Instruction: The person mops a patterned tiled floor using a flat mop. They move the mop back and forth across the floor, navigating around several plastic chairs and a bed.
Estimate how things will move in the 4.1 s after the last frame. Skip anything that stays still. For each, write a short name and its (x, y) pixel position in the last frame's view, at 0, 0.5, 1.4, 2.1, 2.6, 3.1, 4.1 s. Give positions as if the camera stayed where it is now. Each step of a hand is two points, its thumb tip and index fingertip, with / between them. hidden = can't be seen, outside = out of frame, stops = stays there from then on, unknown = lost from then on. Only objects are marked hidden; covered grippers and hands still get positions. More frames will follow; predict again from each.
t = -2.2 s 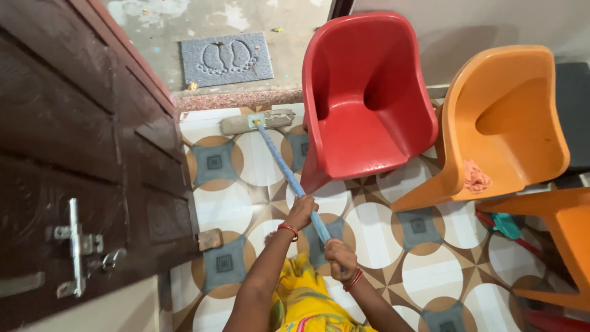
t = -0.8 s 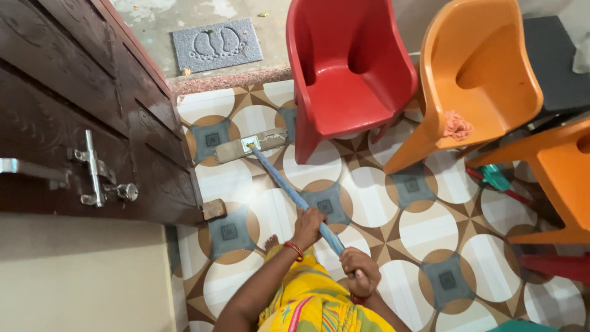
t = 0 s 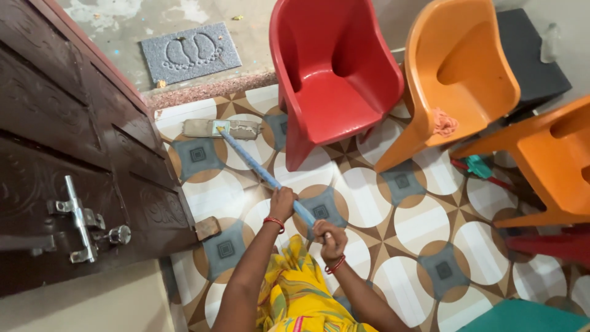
flat mop with blue handle: (259, 171) (289, 255) (252, 222) (280, 274) outside (389, 272) (391, 301)
left hand: (296, 202)/(298, 199) (329, 281)/(331, 278) (289, 253)/(285, 256) (315, 289)/(304, 292) outside (406, 323)/(403, 320) outside
right hand: (329, 232)/(320, 232) outside outside outside outside outside outside

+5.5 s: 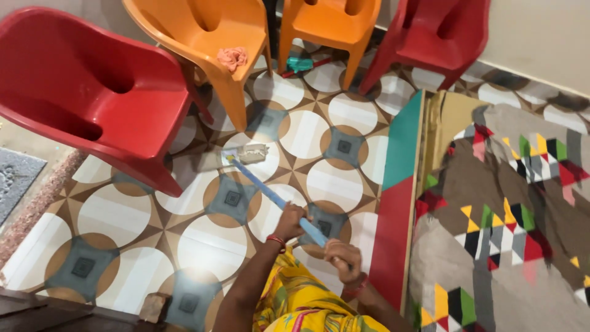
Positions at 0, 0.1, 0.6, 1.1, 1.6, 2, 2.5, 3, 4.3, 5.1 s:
flat mop with blue handle: (265, 190) (281, 205) (339, 237) (309, 158) (317, 164) (352, 223) (348, 205) (328, 132) (369, 197) (348, 133)
left hand: (311, 220)/(304, 220) (326, 234)/(320, 235) (376, 282)/(373, 280) (332, 205)/(332, 202) (332, 206)/(335, 200) (372, 275)/(376, 269) (362, 255)/(366, 253) (336, 179)/(340, 174) (379, 249)/(387, 248) (347, 183)/(357, 173)
right hand: (336, 259)/(329, 258) (358, 283)/(351, 279) outside (342, 249)/(337, 247) (344, 250)/(338, 244) outside (401, 312)/(394, 311) (347, 208)/(345, 207) (420, 303)/(415, 301) (357, 211)/(354, 209)

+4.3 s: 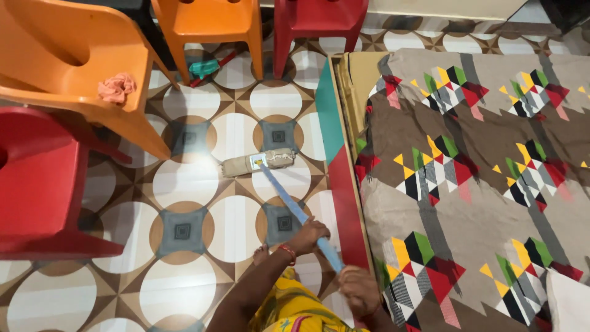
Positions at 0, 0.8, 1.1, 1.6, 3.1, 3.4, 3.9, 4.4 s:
flat mop with blue handle: (287, 198) (249, 140) (281, 177) (313, 204) (302, 180) (302, 175) (296, 122) (298, 120)
left hand: (321, 241)/(327, 238) (270, 188)/(276, 175) (316, 229)/(315, 219) (341, 260)/(345, 256) (324, 235)/(327, 227) (322, 228)/(327, 225) (319, 172)/(325, 170) (316, 166)/(319, 160)
right hand: (349, 291)/(345, 291) (277, 218)/(274, 216) (321, 265)/(317, 264) (365, 313)/(360, 310) (333, 273)/(328, 272) (333, 267)/(330, 271) (332, 196)/(329, 198) (321, 194)/(318, 194)

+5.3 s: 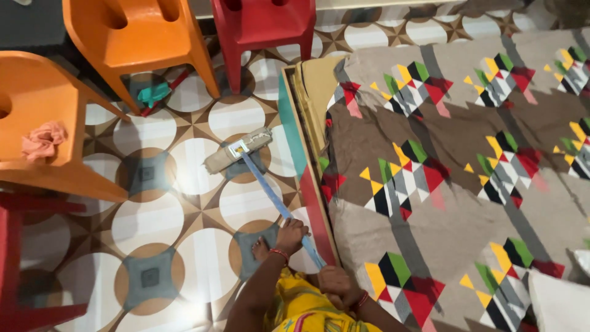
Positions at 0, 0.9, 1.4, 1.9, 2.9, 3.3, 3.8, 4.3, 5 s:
flat mop with blue handle: (268, 189) (242, 132) (271, 196) (255, 185) (260, 197) (261, 206) (216, 157) (207, 148) (234, 197)
left hand: (305, 235)/(308, 233) (274, 171)/(274, 167) (312, 232)/(310, 227) (304, 226)/(300, 224) (301, 224)/(299, 217) (307, 233)/(302, 228) (262, 190)/(261, 188) (247, 177)/(247, 172) (284, 220)/(281, 216)
right hand: (327, 294)/(326, 293) (285, 206)/(280, 206) (348, 280)/(343, 281) (330, 269)/(327, 269) (337, 268)/(333, 267) (345, 279)/(344, 280) (286, 223)/(283, 222) (273, 205)/(267, 206) (318, 256)/(316, 256)

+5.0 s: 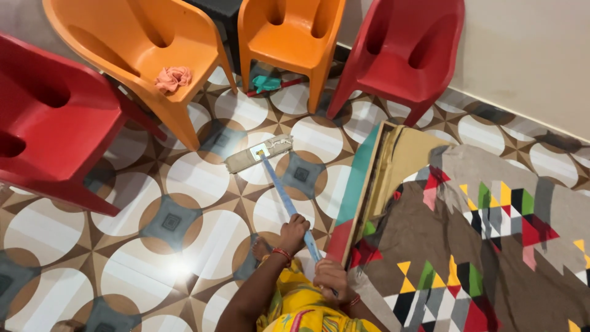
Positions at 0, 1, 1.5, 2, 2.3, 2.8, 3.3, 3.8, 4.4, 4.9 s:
flat mop with blue handle: (280, 188) (252, 132) (257, 173) (229, 127) (228, 123) (278, 195) (284, 173) (271, 122) (291, 186) (299, 209)
left hand: (309, 232)/(308, 227) (271, 175)/(276, 169) (286, 215)/(284, 212) (255, 170)/(255, 168) (250, 163)/(253, 160) (311, 233)/(310, 231) (313, 224)/(312, 220) (294, 166)/(300, 161) (318, 237)/(318, 235) (313, 270)/(318, 268)
right hand: (321, 284)/(319, 283) (279, 215)/(276, 213) (289, 259)/(286, 259) (247, 199)/(243, 198) (246, 193)/(243, 193) (315, 282)/(312, 282) (313, 265)/(311, 265) (303, 193)/(297, 192) (315, 284)/(312, 283) (303, 328)/(301, 328)

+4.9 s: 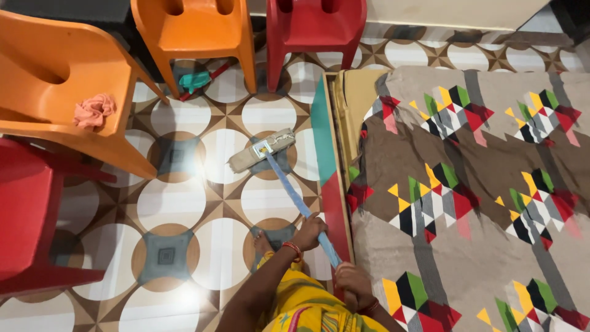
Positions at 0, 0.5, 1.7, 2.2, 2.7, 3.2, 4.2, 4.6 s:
flat mop with blue handle: (289, 188) (267, 134) (297, 162) (284, 124) (306, 158) (302, 162) (300, 145) (315, 184)
left hand: (323, 239)/(327, 234) (294, 169)/(297, 170) (311, 207)/(312, 208) (298, 170)/(299, 169) (321, 206)/(322, 202) (316, 213)/(318, 211) (313, 192)/(316, 191) (328, 228)/(329, 226)
right hand: (343, 285)/(341, 286) (297, 203)/(293, 204) (312, 249)/(310, 248) (295, 203)/(293, 202) (324, 244)/(322, 244) (322, 251)/(321, 255) (315, 231)/(314, 230) (344, 274)/(340, 274)

